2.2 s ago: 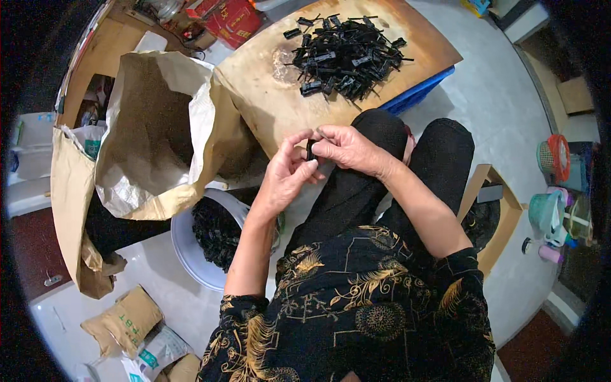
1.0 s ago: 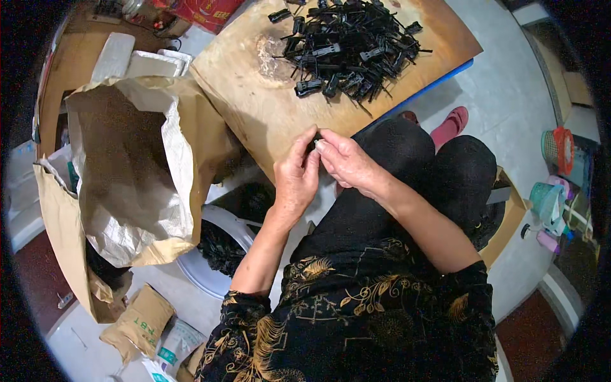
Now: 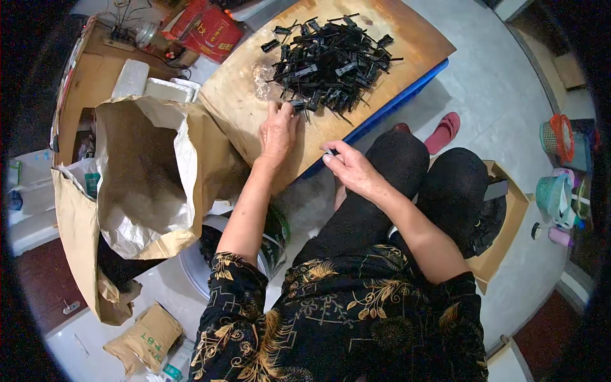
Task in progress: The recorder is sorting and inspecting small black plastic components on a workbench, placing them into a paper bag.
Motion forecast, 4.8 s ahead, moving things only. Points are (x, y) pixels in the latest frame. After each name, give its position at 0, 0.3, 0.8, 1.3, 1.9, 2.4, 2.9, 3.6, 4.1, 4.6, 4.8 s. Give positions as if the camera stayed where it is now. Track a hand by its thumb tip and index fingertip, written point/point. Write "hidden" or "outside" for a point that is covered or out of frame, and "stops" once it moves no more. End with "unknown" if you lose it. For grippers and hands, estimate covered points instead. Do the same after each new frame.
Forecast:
small black plastic component: (298, 104) (297, 104) (277, 115) (300, 152) (298, 168) (297, 182) (305, 166) (302, 166) (295, 158) (311, 153) (332, 171)
thin metal tool: (328, 152) (324, 143) (317, 141) (319, 137) hidden hidden (319, 152) (310, 164) (304, 155) (344, 142) (345, 146)
left hand: (292, 117)/(288, 108) (295, 113)/(291, 100) (282, 121)/(278, 110) (297, 160)/(299, 146) (292, 183)/(292, 163) (307, 191)/(302, 165) (314, 175)/(306, 153) (316, 174)/(307, 160) (304, 161)/(295, 148) (303, 153)/(304, 128) (321, 169)/(329, 141)
right hand: (325, 158)/(323, 148) (321, 149)/(316, 142) (314, 147)/(310, 141) (311, 139)/(312, 147) (298, 181)/(290, 177) (293, 177)/(298, 170) (314, 155)/(311, 169) (312, 167)/(315, 170) (308, 157)/(303, 157) (331, 151)/(325, 152) (337, 156)/(324, 153)

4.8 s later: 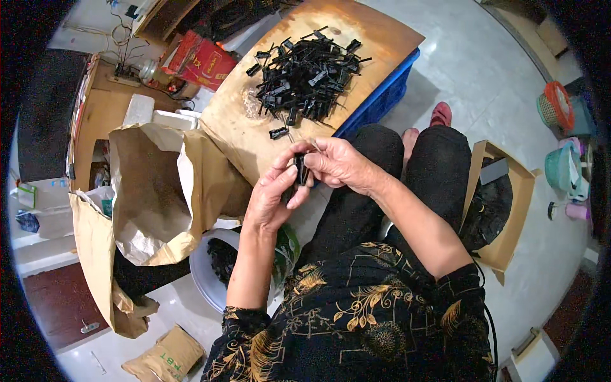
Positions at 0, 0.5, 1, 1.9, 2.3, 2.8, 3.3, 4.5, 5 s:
small black plastic component: (301, 167) (297, 178) (295, 156) (219, 233) hidden hidden hidden hidden hidden
thin metal tool: (314, 145) (310, 152) (304, 159) (294, 169) (291, 169) (294, 171) (267, 202) (453, 144) (451, 126)
left hand: (293, 167)/(300, 144) (306, 178)/(305, 154) (297, 168)/(294, 150) (226, 236)/(221, 224) (229, 253)/(225, 245) (260, 240)/(260, 237) (286, 240)/(287, 234) (419, 145)/(422, 142) (420, 125)/(423, 126)
right hand: (306, 154)/(297, 155) (302, 163)/(306, 164) (298, 157)/(292, 153) (291, 172)/(291, 179) (285, 170)/(289, 177) (289, 173)/(294, 180) (266, 208)/(272, 205) (456, 153)/(454, 146) (452, 132)/(453, 131)

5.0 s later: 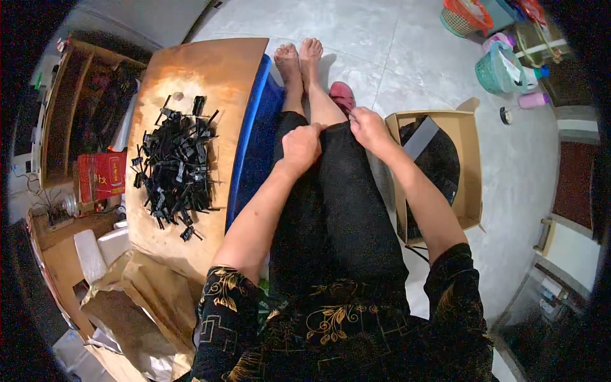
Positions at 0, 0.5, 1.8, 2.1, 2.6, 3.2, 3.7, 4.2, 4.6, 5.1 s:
small black plastic component: (187, 233) (187, 233) (187, 233) (187, 233) (187, 233) (187, 233) (184, 223) (182, 225) (199, 261) (250, 285)
thin metal tool: (349, 113) hidden hidden (343, 83) hidden hidden (246, 233) (251, 224) (253, 236) (255, 255)
left hand: (314, 134)/(318, 132) (310, 115)/(311, 111) (306, 121)/(304, 119) (294, 106)/(285, 101) (308, 181)/(298, 162) (212, 237)/(207, 228) (195, 222)/(183, 217) (190, 229)/(181, 221) (209, 264)/(202, 258) (260, 292)/(253, 284)
right hand: (354, 119)/(355, 117) (331, 124)/(336, 122) (343, 112)/(343, 110) (339, 83)/(339, 85) (320, 145)/(325, 143) (265, 229)/(257, 230) (240, 244)/(240, 247) (246, 234)/(245, 237) (219, 250)/(216, 243) (254, 273)/(258, 271)

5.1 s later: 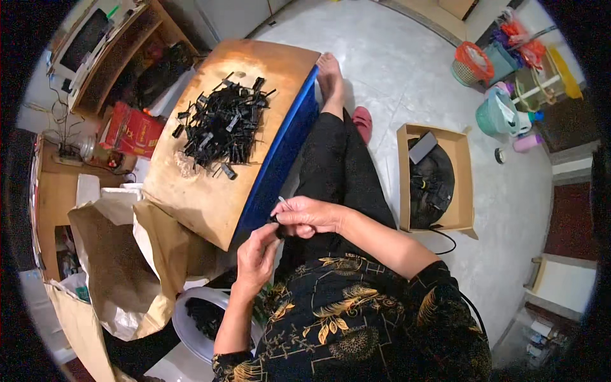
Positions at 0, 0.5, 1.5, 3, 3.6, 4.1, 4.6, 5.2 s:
small black plastic component: (275, 221) (283, 205) (266, 218) (271, 228) (262, 225) (240, 227) (243, 261) (252, 270)
small black plastic component: (229, 172) (229, 172) (229, 172) (229, 172) (229, 172) (229, 172) (221, 176) (250, 236)
left hand: (276, 242)/(274, 227) (272, 228)/(259, 208) (271, 226)/(266, 211) (283, 237)/(275, 216) (272, 229)/(266, 221) (248, 225)/(248, 224) (233, 241)/(239, 241) (243, 228)/(260, 225)
right hand: (278, 216)/(279, 221) (283, 211)/(285, 206) (277, 215)/(270, 215) (276, 224)/(281, 230) (273, 225)/(276, 231) (250, 215)/(256, 213) (229, 180)/(236, 170) (269, 231)/(255, 226)

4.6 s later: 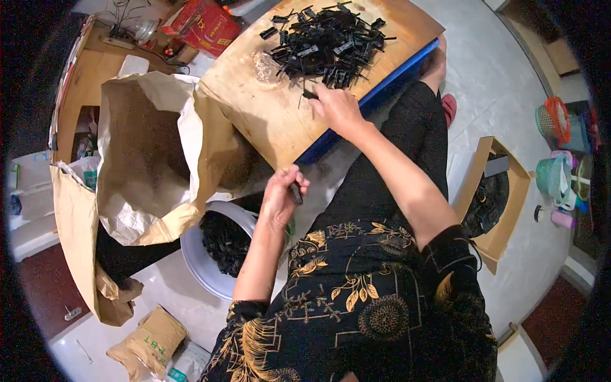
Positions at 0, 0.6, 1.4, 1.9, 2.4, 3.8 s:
small black plastic component: (296, 192) (310, 206) hidden hidden (315, 194) hidden
small black plastic component: (310, 95) (330, 170) (332, 158) (326, 157) (323, 154) (321, 164)
thin metal tool: hidden hidden hidden hidden (356, 144) (340, 151)
left hand: (291, 167)/(297, 170) (319, 159)/(334, 162) (334, 168)/(332, 152) (326, 163)/(326, 147) (319, 152)/(315, 141) (329, 173)/(324, 156)
right hand: (312, 103)/(324, 95) (342, 173)/(332, 162) (338, 163)/(328, 156) (330, 156)/(321, 154) (344, 155)/(342, 154) (326, 165)/(329, 163)

